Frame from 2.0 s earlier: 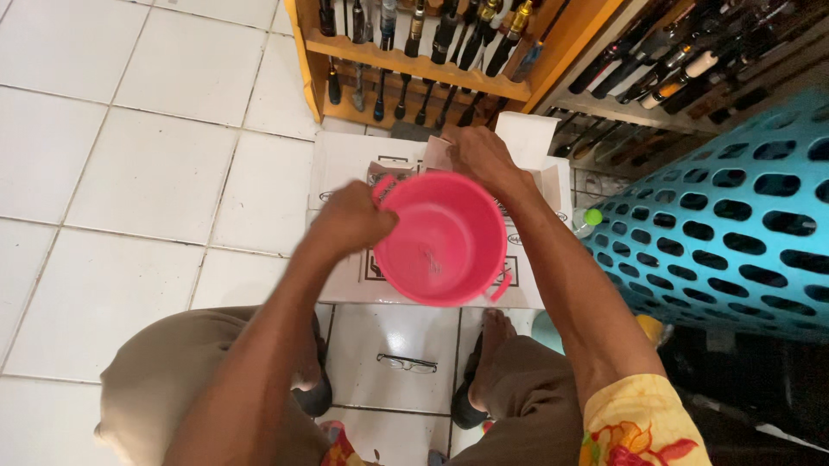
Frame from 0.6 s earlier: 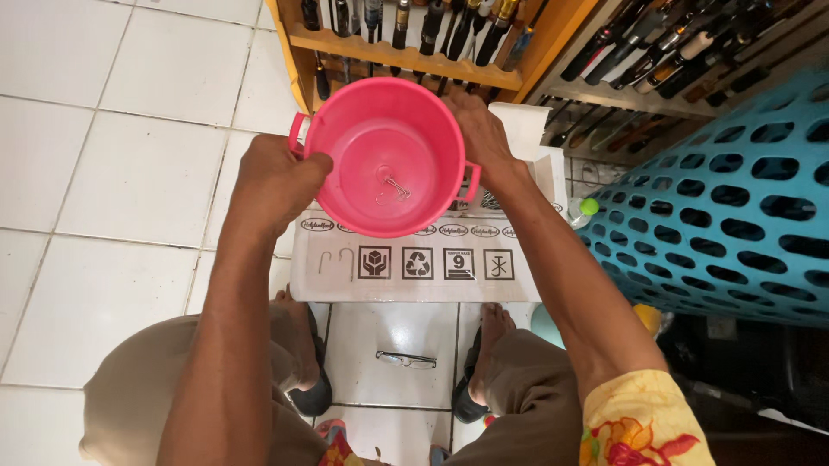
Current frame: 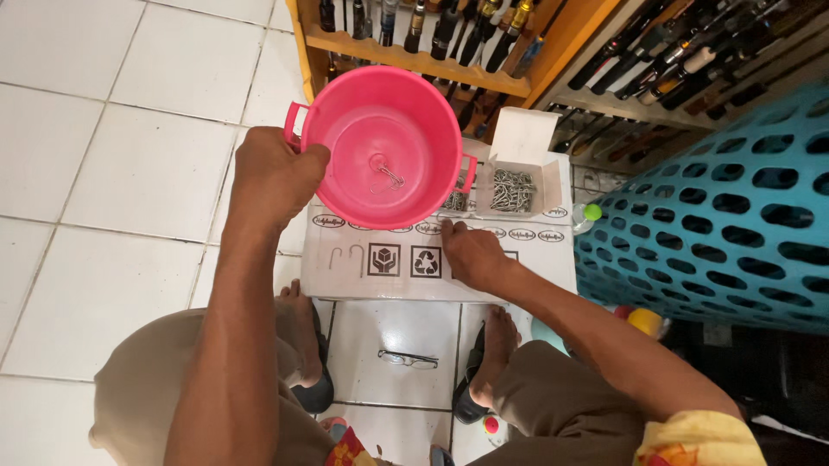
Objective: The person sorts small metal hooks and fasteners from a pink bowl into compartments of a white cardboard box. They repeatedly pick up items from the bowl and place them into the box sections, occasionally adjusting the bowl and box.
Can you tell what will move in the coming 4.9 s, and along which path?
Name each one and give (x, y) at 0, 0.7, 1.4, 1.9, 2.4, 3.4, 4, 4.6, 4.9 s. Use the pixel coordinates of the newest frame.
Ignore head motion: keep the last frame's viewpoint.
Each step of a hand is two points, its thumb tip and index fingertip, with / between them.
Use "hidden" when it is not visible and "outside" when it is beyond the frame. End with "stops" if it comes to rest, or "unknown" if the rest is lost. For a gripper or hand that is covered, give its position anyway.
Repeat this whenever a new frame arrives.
pink plastic bowl with handles: (381, 148) (387, 152) (381, 152) (381, 169) (408, 219) (441, 252) stops
medium cardboard box of hooks: (456, 195) (456, 195) hidden hidden (453, 167) (447, 183) stops
left hand: (308, 162)/(308, 180) (318, 165)/(316, 182) (310, 164)/(308, 182) (313, 177)/(312, 189) (358, 219)/(346, 235) (402, 254)/(389, 271) (367, 192)/(359, 203) (374, 192)/(367, 194) (376, 195)/(371, 197)
right hand: (460, 256)/(452, 230) (447, 248)/(436, 232) (451, 207)/(444, 204) (447, 194)/(447, 193) (452, 203)/(443, 195) (520, 152)/(529, 139) (540, 166)/(558, 150) (434, 198)/(433, 181) (445, 191)/(442, 175)

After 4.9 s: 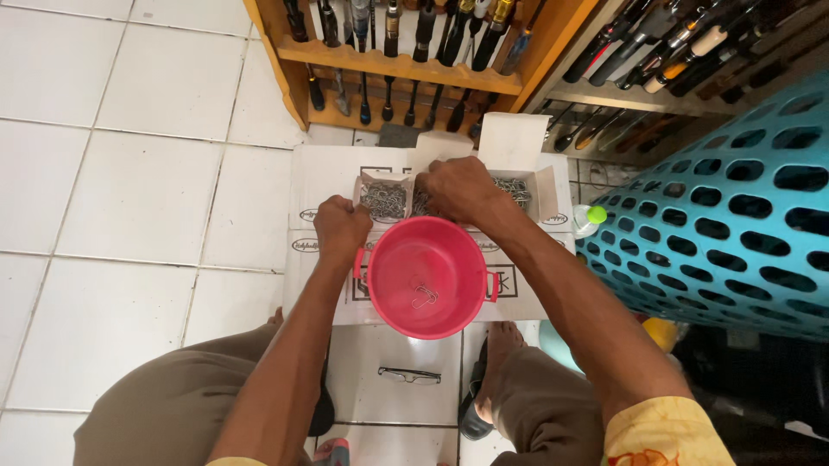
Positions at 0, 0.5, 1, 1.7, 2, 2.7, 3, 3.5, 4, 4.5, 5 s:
right hand: (433, 203)/(429, 187) (437, 204)/(430, 185) (443, 192)/(433, 183) (428, 194)/(431, 193) (441, 184)/(436, 189) (431, 190)/(423, 195) (436, 185)/(427, 189) (444, 183)/(442, 188) (456, 173)/(450, 174) (517, 204)/(506, 192) (505, 197)/(503, 200)

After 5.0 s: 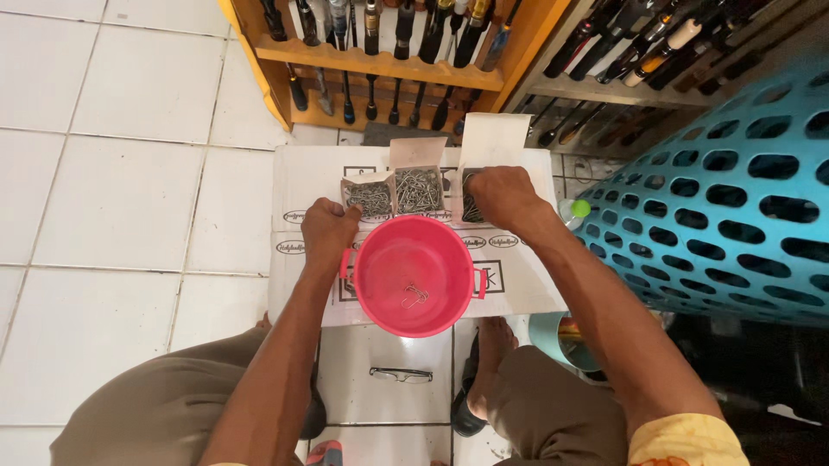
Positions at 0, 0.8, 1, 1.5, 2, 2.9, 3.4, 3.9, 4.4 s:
left hand: (358, 209)/(344, 217) (358, 206)/(348, 210) (362, 209)/(355, 213) (358, 208)/(352, 215) (341, 194)/(336, 215) (380, 253)/(394, 258) (385, 221)/(405, 230) (386, 232)/(406, 223) (409, 249)/(424, 241)
right hand: (489, 194)/(488, 197) (517, 187)/(520, 170) (519, 182)/(522, 171) (516, 182)/(521, 170) (505, 176)/(506, 160) (433, 261)/(443, 264) (415, 268)/(398, 261) (432, 273)/(433, 265) (448, 267)/(446, 267)

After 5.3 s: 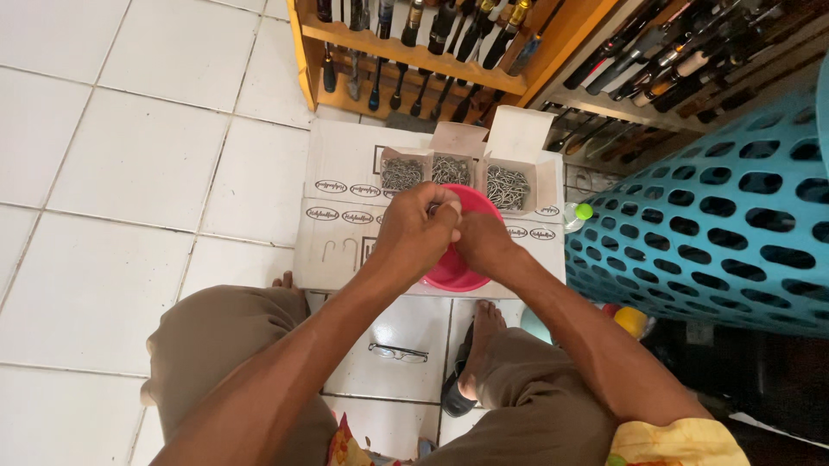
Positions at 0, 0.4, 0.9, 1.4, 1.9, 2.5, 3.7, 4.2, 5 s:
large metal fishing hook: (431, 210) (444, 207) (437, 204) (429, 200) (421, 196) (363, 157) hidden hidden hidden
metal fishing hook: hidden hidden hidden (463, 208) (432, 202) hidden hidden hidden hidden
left hand: (451, 207)/(459, 207) (442, 177)/(459, 194) (432, 173)/(448, 191) (454, 199)/(462, 203) (400, 153)/(434, 166) (345, 124)/(373, 125) (369, 141)/(396, 139) (378, 142)/(407, 146) (387, 146)/(414, 149)
right hand: (455, 237)/(457, 241) (437, 244)/(447, 241) (471, 216)/(460, 210) (471, 207)/(465, 198) (442, 209)/(447, 215) (457, 181)/(456, 180) (453, 238)/(453, 242) (445, 255)/(452, 254) (442, 259)/(445, 259)

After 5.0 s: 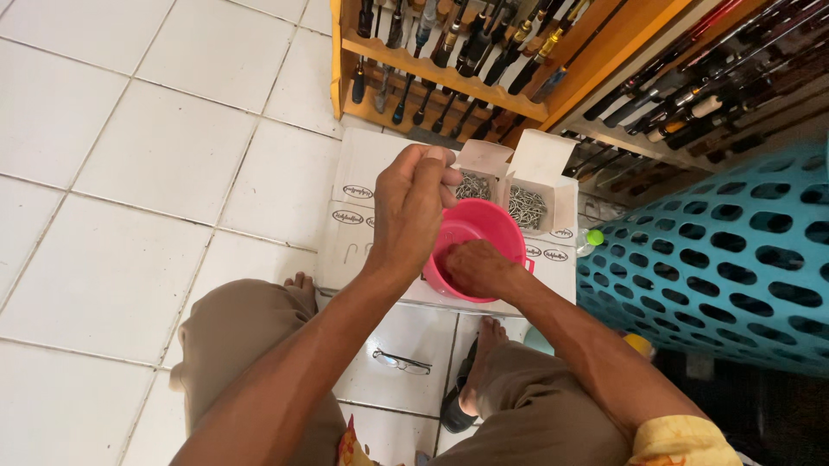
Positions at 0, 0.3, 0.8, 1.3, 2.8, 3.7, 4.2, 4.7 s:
large metal fishing hook: hidden hidden hidden hidden (449, 196) (424, 182) (422, 167) hidden
metal fishing hook: hidden hidden (488, 226) (481, 216) (454, 205) hidden hidden hidden
left hand: (435, 156)/(456, 161) (443, 161)/(464, 170) (488, 222)/(493, 218) (473, 194)/(480, 202) (434, 164)/(457, 170) (410, 169)/(426, 149) (413, 168)/(433, 152) (422, 165)/(441, 155)
right hand: (457, 271)/(460, 271) (475, 230)/(466, 225) (493, 229)/(488, 222) (482, 221)/(481, 218) (460, 215)/(459, 220) (488, 198)/(488, 194) (462, 190)/(465, 191) (463, 235)/(460, 233)

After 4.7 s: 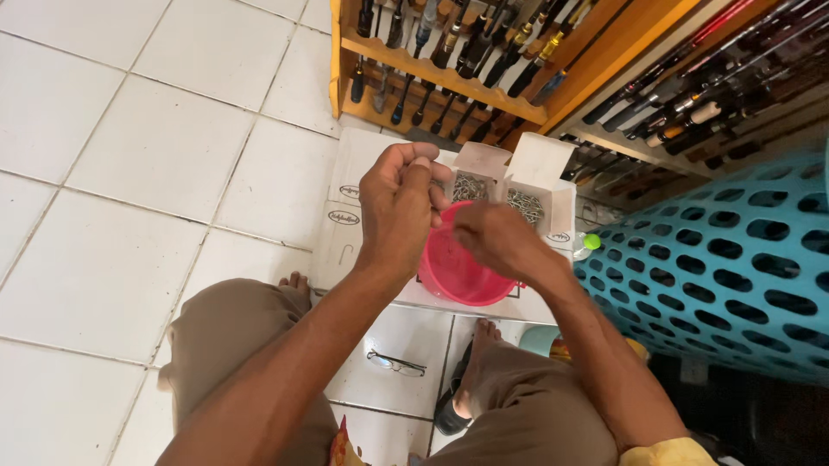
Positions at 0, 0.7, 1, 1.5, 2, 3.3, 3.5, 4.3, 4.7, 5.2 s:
metal fishing hook: hidden hidden hidden hidden (475, 221) (486, 230) (485, 233) (481, 217) (481, 215) (458, 215)
left hand: (420, 166)/(439, 156) (436, 171)/(455, 164) (440, 175)/(459, 167) (442, 176)/(462, 169) (450, 186)/(464, 188) (472, 212)/(476, 221) (472, 214)/(477, 222) (468, 203)/(477, 209) (448, 166)/(467, 186) (430, 167)/(469, 184)
right hand: (461, 237)/(457, 234) (448, 253)/(450, 253) (447, 248)/(455, 253) (444, 252)/(451, 254) (480, 231)/(474, 208) (497, 235)/(489, 223) (496, 233)/(493, 211) (488, 234)/(484, 213) (488, 222)/(491, 225) (465, 223)/(467, 227)

